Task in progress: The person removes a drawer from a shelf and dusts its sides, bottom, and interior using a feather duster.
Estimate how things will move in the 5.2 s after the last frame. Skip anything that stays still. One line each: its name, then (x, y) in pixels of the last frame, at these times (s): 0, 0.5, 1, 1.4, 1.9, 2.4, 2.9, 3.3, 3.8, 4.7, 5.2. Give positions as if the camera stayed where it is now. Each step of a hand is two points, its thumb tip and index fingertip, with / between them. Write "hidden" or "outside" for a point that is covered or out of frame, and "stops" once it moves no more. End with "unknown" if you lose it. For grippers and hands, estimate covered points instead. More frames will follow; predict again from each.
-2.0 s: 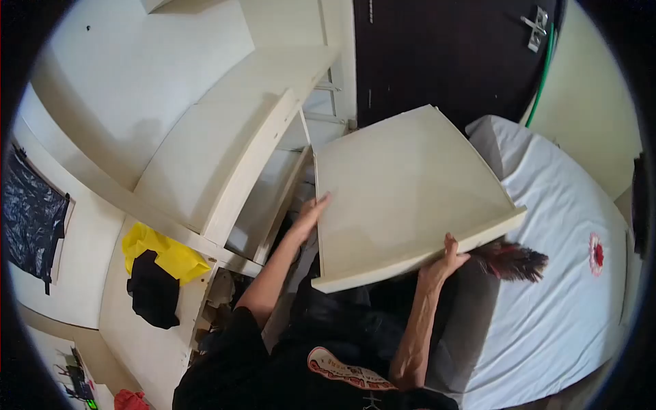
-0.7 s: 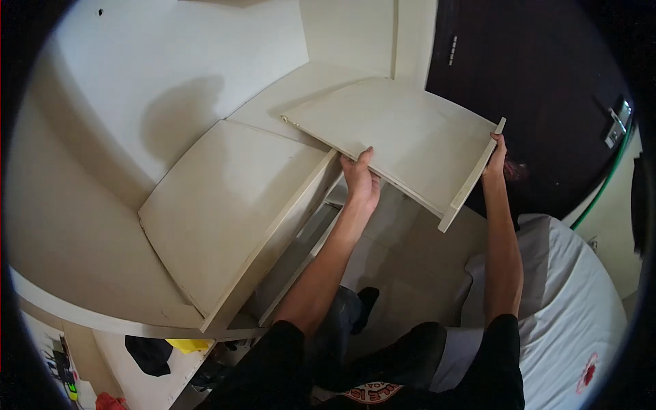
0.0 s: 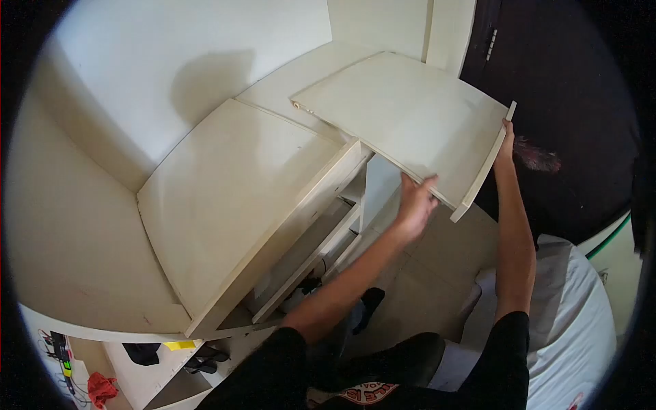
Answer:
cream wooden drawer panel: (408, 118) (371, 96) (348, 88) (345, 86) (343, 83) (336, 84) stops
cream wooden drawer panel: (241, 205) (241, 205) (241, 205) (241, 205) (241, 205) (241, 205) (241, 205) (241, 205) (228, 209) (299, 286) (326, 359)
feather duster: (531, 156) (504, 120) (454, 99) (449, 106) (445, 98) (432, 86) (423, 76) (378, 177) (382, 167) (481, 299) (517, 368)
left hand: (437, 174)/(421, 162) (397, 152)/(417, 155) (373, 139)/(400, 140) (352, 303)/(363, 293) (349, 308)/(359, 298) (348, 311)/(360, 299) (352, 307)/(365, 297) (328, 301)/(342, 290) (245, 344)/(265, 327) (267, 373)/(277, 355) outside
right hand: (503, 117)/(489, 114) (455, 102)/(472, 125) (402, 102)/(423, 111) (392, 104)/(424, 121) (392, 105)/(424, 117) (383, 104)/(411, 114) (375, 95)/(407, 107) (295, 197)/(349, 199) (285, 208)/(342, 202) (414, 309)/(422, 300) (461, 380)/(468, 363)

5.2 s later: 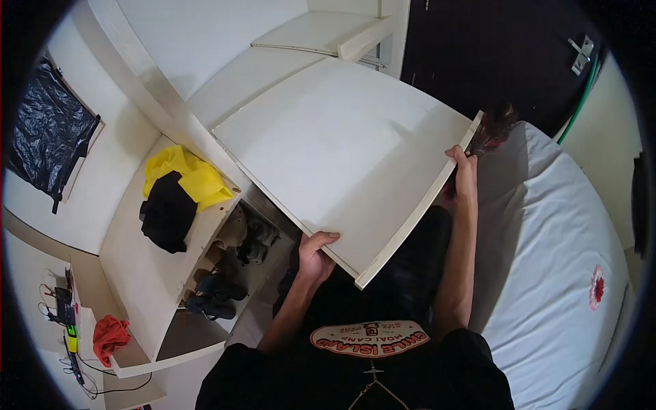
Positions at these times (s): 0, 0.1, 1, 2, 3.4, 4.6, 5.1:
cream wooden drawer panel: (346, 162) (354, 171) (455, 202) (431, 206) (423, 177) (420, 173) (418, 170)
feather duster: (489, 133) (502, 145) (577, 220) (496, 149) (417, 204) (421, 186) (404, 187)
left hand: (329, 234)/(339, 224) (334, 247)/(343, 235) (415, 234)/(435, 227) (386, 219)/(398, 222) (347, 181)/(376, 178) (336, 175)/(375, 174) (335, 172)/(371, 170)
right hand: (451, 147)/(454, 151) (464, 156)/(467, 160) (543, 213)/(546, 229) (452, 173)/(477, 179) (440, 244)/(440, 239) (437, 231)/(439, 224) (437, 219)/(438, 215)

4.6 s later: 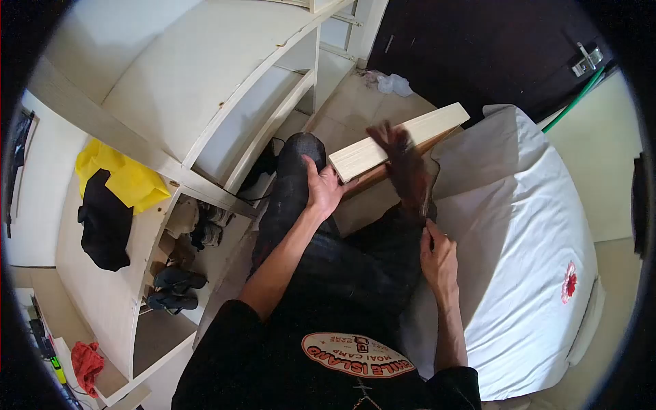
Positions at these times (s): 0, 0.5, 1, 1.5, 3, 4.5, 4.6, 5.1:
feather duster: (408, 174) (387, 174) (368, 180) (356, 189) (373, 188) (394, 172) (397, 177) (393, 178)
left hand: (299, 156)/(348, 153) (299, 152)/(344, 147) (298, 153)/(338, 146) (296, 154)/(327, 149) (297, 156)/(341, 149) stops
right hand: (425, 232)/(426, 222) (427, 219)/(426, 212) (422, 219)/(421, 211) (414, 222)/(413, 214) (432, 217)/(431, 211) (444, 211)/(443, 206) stops

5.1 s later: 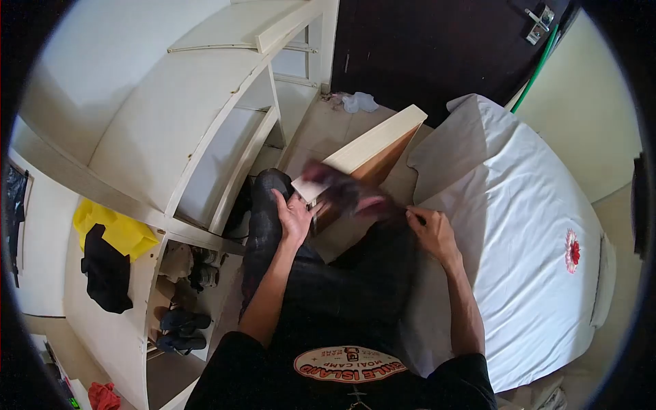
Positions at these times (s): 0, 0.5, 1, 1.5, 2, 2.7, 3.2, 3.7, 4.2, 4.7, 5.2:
cream wooden drawer panel: (363, 161) (365, 161) (352, 183) (356, 182) stops
feather duster: (354, 195) (354, 198) (367, 194) (386, 178) (363, 197) (384, 188) (388, 184) (398, 183) (402, 180) (408, 171) (411, 163)
left hand: (271, 190)/(308, 179) (303, 189)/(311, 190) (295, 225)/(311, 222) (289, 212)/(306, 211) (265, 219)/(301, 207) (268, 218)/(304, 208) (274, 216)/(302, 208) (275, 215)/(301, 208) (276, 215)/(299, 207) (276, 215)/(296, 207) (277, 215)/(292, 207)
right hand: (411, 215)/(412, 210) (412, 214)/(411, 208) (420, 225)/(420, 218) (424, 215)/(425, 211) (402, 239)/(402, 233) (429, 224)/(428, 218) (434, 220)/(434, 215) (450, 207)/(449, 202) (452, 203)/(450, 198) (454, 197)/(454, 193) (455, 190)/(454, 189)

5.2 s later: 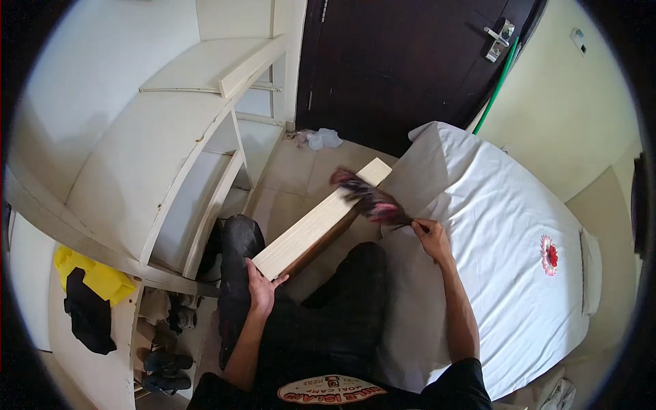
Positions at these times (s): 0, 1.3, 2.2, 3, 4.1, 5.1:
feather duster: (371, 201) (386, 193) (367, 206) (374, 200) (394, 190) (382, 200)
right hand: (416, 222)/(416, 221) (415, 227)/(414, 225) (411, 231)/(412, 230) (414, 232)/(413, 232) (415, 234)/(414, 233) (410, 240)/(410, 237)

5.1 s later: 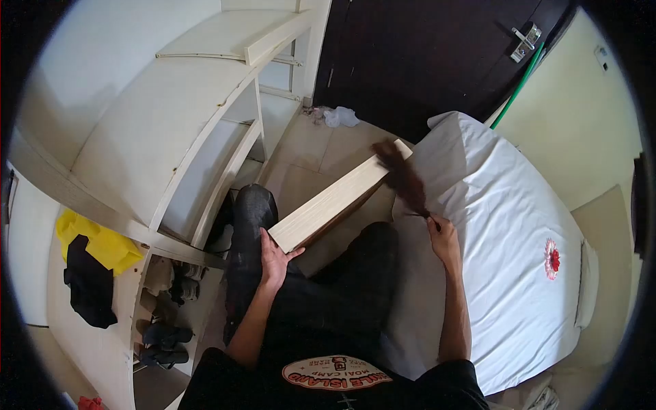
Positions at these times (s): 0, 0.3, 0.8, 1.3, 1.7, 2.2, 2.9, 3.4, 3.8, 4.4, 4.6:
feather duster: (404, 180) (403, 181) (397, 185) (381, 195) (381, 195) (389, 195) (348, 224) (336, 226) (363, 206) (333, 224) (333, 217)
left hand: (259, 230)/(284, 223) (258, 231)/(283, 223) (256, 230)/(284, 222) (256, 231)/(282, 223) (256, 232)/(282, 224) (255, 232)/(282, 223) (254, 231)/(282, 222) (254, 231)/(283, 222) (253, 231)/(283, 223) (249, 233)/(283, 223) (245, 234)/(284, 222)
right hand: (428, 223)/(428, 221) (425, 222)/(424, 222) (423, 228)/(424, 222) (419, 233)/(420, 232) (417, 237)/(418, 233) (412, 242)/(414, 240) (403, 251)/(402, 247) (395, 257)/(397, 250) (397, 257)/(398, 251) (380, 264)/(379, 256) (372, 267)/(373, 259)

